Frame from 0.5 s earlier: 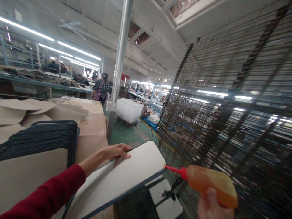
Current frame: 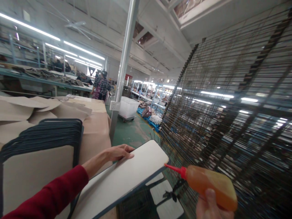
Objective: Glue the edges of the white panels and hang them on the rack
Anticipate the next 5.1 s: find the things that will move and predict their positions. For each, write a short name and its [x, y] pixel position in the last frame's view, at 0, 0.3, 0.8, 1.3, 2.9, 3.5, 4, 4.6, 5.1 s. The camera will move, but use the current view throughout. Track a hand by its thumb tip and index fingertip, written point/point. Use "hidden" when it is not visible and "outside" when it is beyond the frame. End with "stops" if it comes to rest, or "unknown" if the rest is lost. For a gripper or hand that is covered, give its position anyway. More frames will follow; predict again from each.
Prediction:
amber glue bottle with red nozzle: [210, 186] [207, 184] [198, 183] hidden [193, 176] [185, 177] [183, 178] [186, 171] [187, 166]
white panel with dark edging: [122, 178] [121, 178] [125, 175] [130, 172] [136, 154] [138, 157] [135, 161] [137, 174] [137, 172]
left hand: [134, 158]/[139, 158] [134, 158]/[139, 158] [136, 155]/[140, 155] [140, 150]/[142, 151] [141, 136]/[137, 136] [143, 139]/[139, 138] [141, 140]/[138, 140] [139, 157]/[147, 151] [136, 160]/[144, 151]
right hand: [202, 184]/[215, 188] [197, 184]/[208, 184] [190, 185]/[201, 184] unknown

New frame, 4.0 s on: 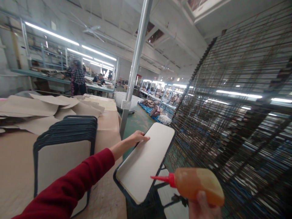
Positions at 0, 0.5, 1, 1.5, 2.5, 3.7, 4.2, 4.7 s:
amber glue bottle with red nozzle: [198, 185] [201, 177] [202, 172] [206, 179] [214, 199] [232, 210] [221, 196] [211, 184]
white panel with dark edging: [146, 160] [149, 174] [148, 172] [151, 157] [152, 146] [150, 146] [154, 147] [155, 170]
left hand: [152, 140]/[149, 140] [151, 157]/[158, 151] [147, 160]/[155, 151] [146, 145]/[144, 138] [143, 139]/[138, 135] [142, 139]/[137, 134] [146, 139]/[140, 135] [152, 152]/[151, 143]
right hand: [193, 190]/[197, 185] [199, 178]/[207, 174] [199, 173]/[206, 173] unknown

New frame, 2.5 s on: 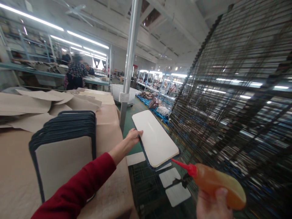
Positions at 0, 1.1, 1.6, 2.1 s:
amber glue bottle with red nozzle: [218, 184] [234, 193] [224, 181] [215, 171]
white panel with dark edging: [154, 138] [153, 138] [157, 138] [159, 160]
left hand: [145, 132]/[139, 128] [144, 132]/[139, 127] [148, 131]/[142, 128] [155, 144]/[153, 135]
right hand: [221, 184]/[222, 178] [226, 192]/[232, 188] unknown

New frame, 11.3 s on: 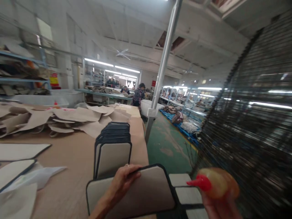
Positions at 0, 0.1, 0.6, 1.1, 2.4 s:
amber glue bottle with red nozzle: [217, 184] [235, 184] [276, 213] [264, 216] outside
white panel with dark edging: [135, 193] [136, 199] outside outside outside
left hand: [140, 172]/[143, 170] [152, 180]/[155, 181] outside outside outside
right hand: [228, 186]/[217, 179] [253, 190]/[238, 178] outside/[267, 185] outside/[258, 191] outside/[246, 184]

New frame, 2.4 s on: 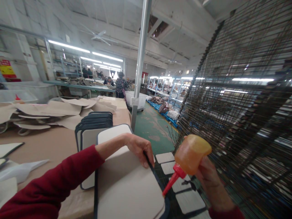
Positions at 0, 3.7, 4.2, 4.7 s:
amber glue bottle with red nozzle: [191, 155] [207, 168] [201, 165] [195, 162]
white panel with dark edging: [128, 179] [124, 155] [119, 163] [125, 163]
left hand: [147, 173]/[154, 174] [139, 136]/[140, 140] [137, 136]/[140, 138] [138, 136]/[138, 138]
right hand: [199, 155]/[190, 139] [199, 171]/[204, 172] unknown

